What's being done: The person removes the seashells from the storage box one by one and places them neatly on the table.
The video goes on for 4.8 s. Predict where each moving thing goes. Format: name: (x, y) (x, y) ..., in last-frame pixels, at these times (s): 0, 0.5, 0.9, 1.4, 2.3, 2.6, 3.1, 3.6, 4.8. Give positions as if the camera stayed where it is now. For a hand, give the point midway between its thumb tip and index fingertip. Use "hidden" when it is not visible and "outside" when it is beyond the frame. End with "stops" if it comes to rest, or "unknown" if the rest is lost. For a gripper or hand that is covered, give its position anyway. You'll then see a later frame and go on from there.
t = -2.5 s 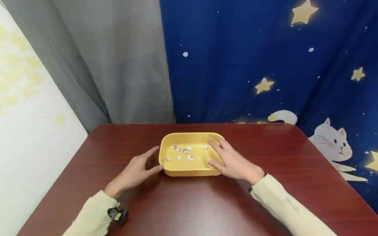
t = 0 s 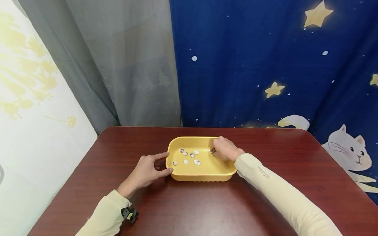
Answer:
white ribbed seashell: (212, 151) (212, 152) (211, 152) (213, 152) (214, 153) (215, 157) (212, 164) (208, 171) (188, 199)
right hand: (210, 154) (209, 154) (208, 154) (211, 153) (211, 155) (211, 158) (209, 166) (205, 173) (184, 201)

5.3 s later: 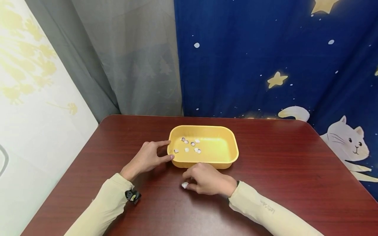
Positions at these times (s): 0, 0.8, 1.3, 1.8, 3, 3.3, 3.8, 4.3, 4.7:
white ribbed seashell: (185, 185) (176, 185) stops
right hand: (181, 187) (172, 187) (169, 185) (167, 186) (168, 182) (171, 175) (180, 159) (186, 146) (189, 146)

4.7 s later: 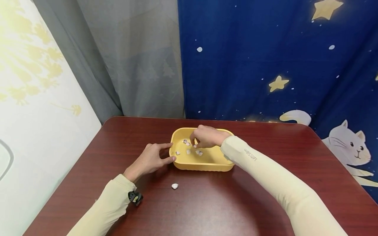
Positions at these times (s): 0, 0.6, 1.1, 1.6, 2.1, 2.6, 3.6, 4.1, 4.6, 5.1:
white and purple seashell: (195, 146) (195, 146) (195, 146) (195, 146) (197, 144) (196, 145) (193, 159) (190, 169) (187, 173) (187, 180)
right hand: (191, 148) (190, 146) (192, 147) (192, 146) (194, 145) (193, 146) (190, 162) (187, 170) (184, 176) (183, 181)

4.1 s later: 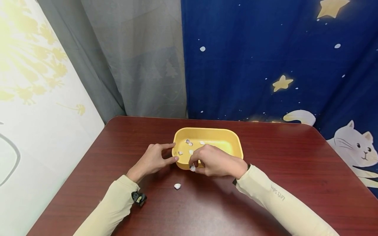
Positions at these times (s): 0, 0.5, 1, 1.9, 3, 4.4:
white and purple seashell: (193, 168) (190, 173) (189, 180) (186, 186) stops
right hand: (189, 170) (187, 176) (186, 181) (183, 186) (183, 185) (193, 164)

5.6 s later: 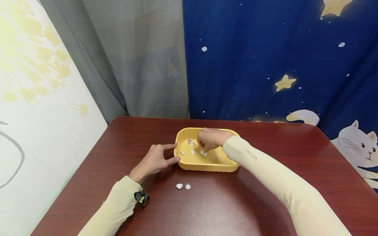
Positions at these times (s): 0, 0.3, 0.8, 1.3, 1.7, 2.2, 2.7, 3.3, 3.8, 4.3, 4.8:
cream white seashell: (202, 152) (202, 152) hidden hidden hidden (204, 152) (206, 149) (209, 149) (209, 159) (204, 167) (200, 175)
right hand: (201, 151) (201, 152) (199, 153) (199, 152) (199, 151) (201, 150) (203, 147) (207, 149) (205, 159) (200, 167) (196, 175)

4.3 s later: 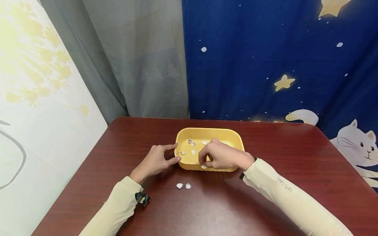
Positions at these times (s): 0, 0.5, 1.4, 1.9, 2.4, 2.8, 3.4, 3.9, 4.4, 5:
cream white seashell: (204, 167) (200, 174) (198, 186) (196, 187) stops
right hand: (200, 167) (196, 175) (193, 185) (188, 187) (187, 186) (190, 184) (198, 167) (197, 149) (192, 143) (190, 144)

